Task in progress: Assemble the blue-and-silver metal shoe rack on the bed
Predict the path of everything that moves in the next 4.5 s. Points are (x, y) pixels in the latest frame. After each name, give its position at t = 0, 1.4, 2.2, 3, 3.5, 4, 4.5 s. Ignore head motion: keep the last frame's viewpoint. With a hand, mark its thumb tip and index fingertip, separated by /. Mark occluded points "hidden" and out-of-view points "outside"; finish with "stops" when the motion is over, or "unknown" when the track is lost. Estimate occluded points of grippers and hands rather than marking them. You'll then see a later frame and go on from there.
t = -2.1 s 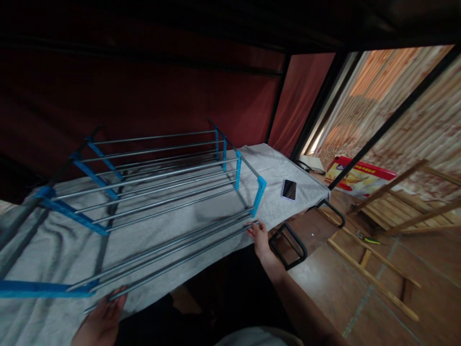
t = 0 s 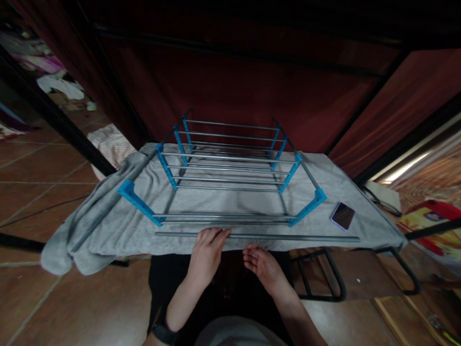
silver metal rod: (254, 236) (226, 235) (226, 233) (227, 230) (225, 230) (227, 229) (229, 231)
left hand: (222, 241)/(231, 231) (169, 239)/(171, 233) (164, 234)/(161, 230) (163, 231)/(158, 230) unknown
right hand: (252, 250)/(250, 248) (287, 234)/(286, 232) (288, 235)/(292, 230) (289, 230)/(293, 230) stops

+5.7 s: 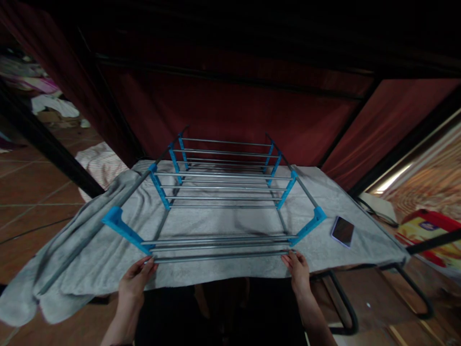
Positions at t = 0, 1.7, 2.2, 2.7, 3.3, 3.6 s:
right hand: (290, 251)/(294, 253) (285, 248)/(286, 251) (286, 249)/(288, 254) (284, 249)/(285, 250) stops

